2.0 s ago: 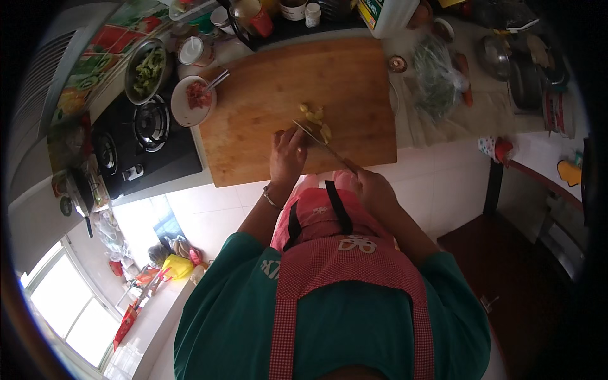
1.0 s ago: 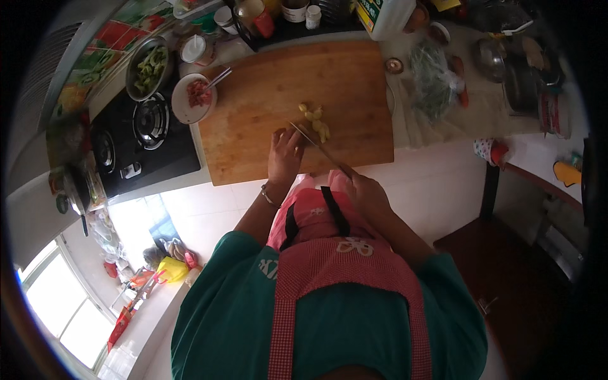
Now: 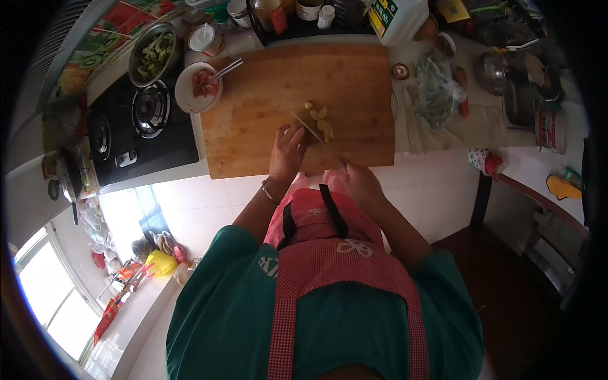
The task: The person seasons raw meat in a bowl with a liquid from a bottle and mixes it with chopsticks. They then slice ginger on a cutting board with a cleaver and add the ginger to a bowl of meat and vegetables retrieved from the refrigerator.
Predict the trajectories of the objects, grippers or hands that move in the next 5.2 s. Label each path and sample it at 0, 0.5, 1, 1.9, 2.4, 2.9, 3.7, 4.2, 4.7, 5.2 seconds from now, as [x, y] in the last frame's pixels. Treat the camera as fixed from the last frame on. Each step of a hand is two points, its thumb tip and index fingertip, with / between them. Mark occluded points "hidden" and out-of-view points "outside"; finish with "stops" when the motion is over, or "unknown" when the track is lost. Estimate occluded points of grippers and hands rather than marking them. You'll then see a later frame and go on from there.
cleaver with orange handle: [319, 139] [325, 144] [316, 143] [325, 132] [321, 150] [320, 144] [319, 148] [323, 155] [314, 143] [320, 156]
left hand: [305, 144]/[305, 128] [305, 144]/[305, 128] [297, 146]/[297, 133] [300, 147]/[300, 132] [302, 148]/[299, 135] [303, 148]/[301, 133] [300, 150]/[296, 135] stops
right hand: [342, 169]/[343, 169] [349, 178]/[348, 165] [339, 170]/[344, 174] [346, 168]/[345, 156] [345, 184]/[343, 167] [341, 177]/[339, 167] [344, 184]/[340, 166] [350, 189]/[345, 171] [334, 176]/[334, 163] [345, 190]/[343, 172]

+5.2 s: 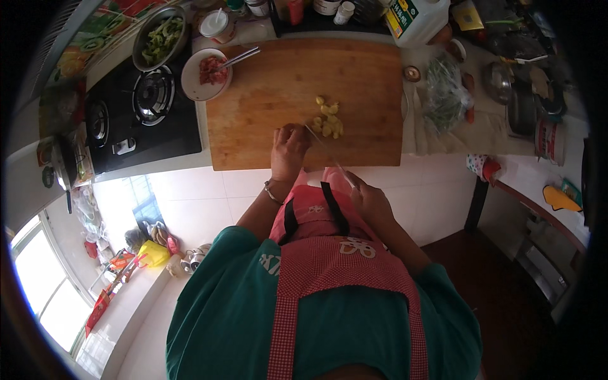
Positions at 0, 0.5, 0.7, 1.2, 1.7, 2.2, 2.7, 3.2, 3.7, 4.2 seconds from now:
cleaver with orange handle: [329, 152] [319, 137] [326, 149] [317, 141] [323, 148] [322, 148] [311, 138] [322, 150] [309, 132] [319, 150]
right hand: [352, 188]/[350, 170] [339, 170]/[343, 170] [347, 182]/[345, 169] [335, 170]/[342, 173] [342, 180]/[342, 171] [343, 180]/[342, 167] [333, 168]/[337, 168] [344, 184]/[342, 167] [328, 164]/[334, 169] [346, 185]/[343, 167]

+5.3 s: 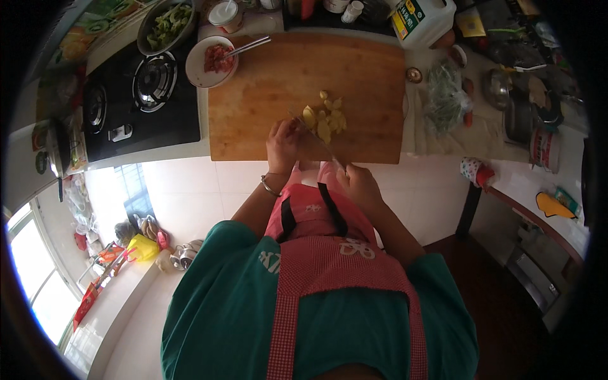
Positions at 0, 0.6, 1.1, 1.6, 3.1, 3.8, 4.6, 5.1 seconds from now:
cleaver with orange handle: [316, 140] [305, 128] [315, 137] [310, 126] [332, 135] [362, 155] [373, 95] [376, 97]
left hand: [297, 131]/[295, 122] [298, 131]/[295, 121] [297, 130]/[294, 120] [297, 130]/[294, 124] [268, 112]/[267, 107] [306, 114]/[314, 107] [295, 137]/[292, 117] [289, 145]/[287, 128]
right hand: [339, 171]/[342, 166] [326, 159]/[333, 165] [335, 171]/[340, 172] [332, 164]/[337, 168] [361, 168]/[361, 145] [381, 188]/[382, 168] [380, 139]/[385, 122] [376, 144]/[375, 130]

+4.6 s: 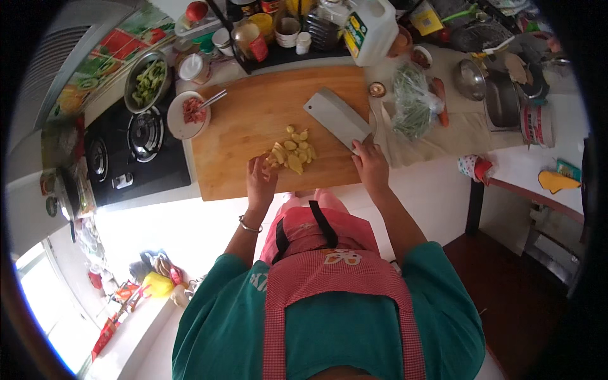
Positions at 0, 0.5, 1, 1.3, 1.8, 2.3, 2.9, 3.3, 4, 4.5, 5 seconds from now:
left hand: [273, 171]/[268, 153] [269, 179]/[264, 164] [264, 182]/[263, 172] [261, 186]/[262, 177] [254, 191]/[255, 183] [251, 199]/[250, 190] [253, 204]/[252, 196] unknown
right hand: [355, 159]/[356, 142] [350, 165]/[346, 151] [340, 183]/[336, 170] [342, 187]/[337, 177] [338, 189]/[339, 175] [343, 187]/[341, 172] [343, 188]/[342, 170] [344, 188]/[343, 170] [344, 187]/[343, 170] [309, 168]/[322, 133] [299, 163]/[301, 133]

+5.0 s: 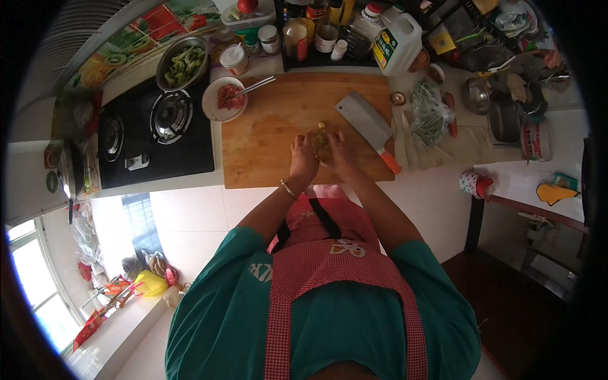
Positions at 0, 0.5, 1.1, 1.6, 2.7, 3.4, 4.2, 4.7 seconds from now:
refrigerator door: hidden hidden hidden [57, 252] [57, 252] [21, 206] [22, 194] [45, 249]
left hand: [315, 156]/[312, 132] [325, 146]/[319, 129] [269, 193]/[269, 183] [203, 283]/[199, 275] [147, 286]/[146, 285] [78, 263]/[79, 261] [52, 231]/[53, 229] [34, 220]/[34, 217]
right hand: [322, 161]/[326, 132] [326, 152]/[332, 131] [296, 170]/[288, 167] [196, 232]/[194, 231] [65, 261]/[66, 258] [33, 221]/[32, 218] [35, 238]/[34, 236] [48, 286]/[48, 285]

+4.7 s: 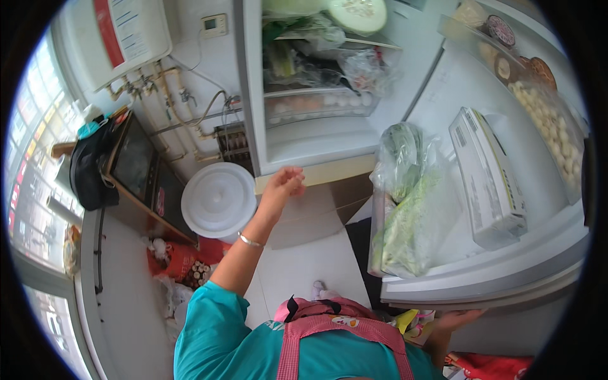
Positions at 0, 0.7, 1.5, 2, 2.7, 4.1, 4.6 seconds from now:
refrigerator door: [485, 171] [471, 163] [457, 164] [454, 168] [451, 176] [374, 147] [309, 114]
plastic-wrapped metal bowl of meat and vegetables: [328, 63] [330, 50] [333, 54] [333, 54] [339, 71] [195, 274] [255, 272]
left hand: [297, 176]/[300, 172] [319, 45]/[315, 48] [305, 53]/[304, 57] [305, 56]/[305, 58] [297, 86]/[299, 89] [178, 309]/[179, 289] [214, 303]/[217, 291]
right hand: [480, 312]/[489, 289] [507, 268]/[504, 259] [507, 257]/[508, 254] [506, 255]/[509, 253] [506, 254]/[510, 254] [333, 262]/[330, 228] [288, 198]/[291, 180]

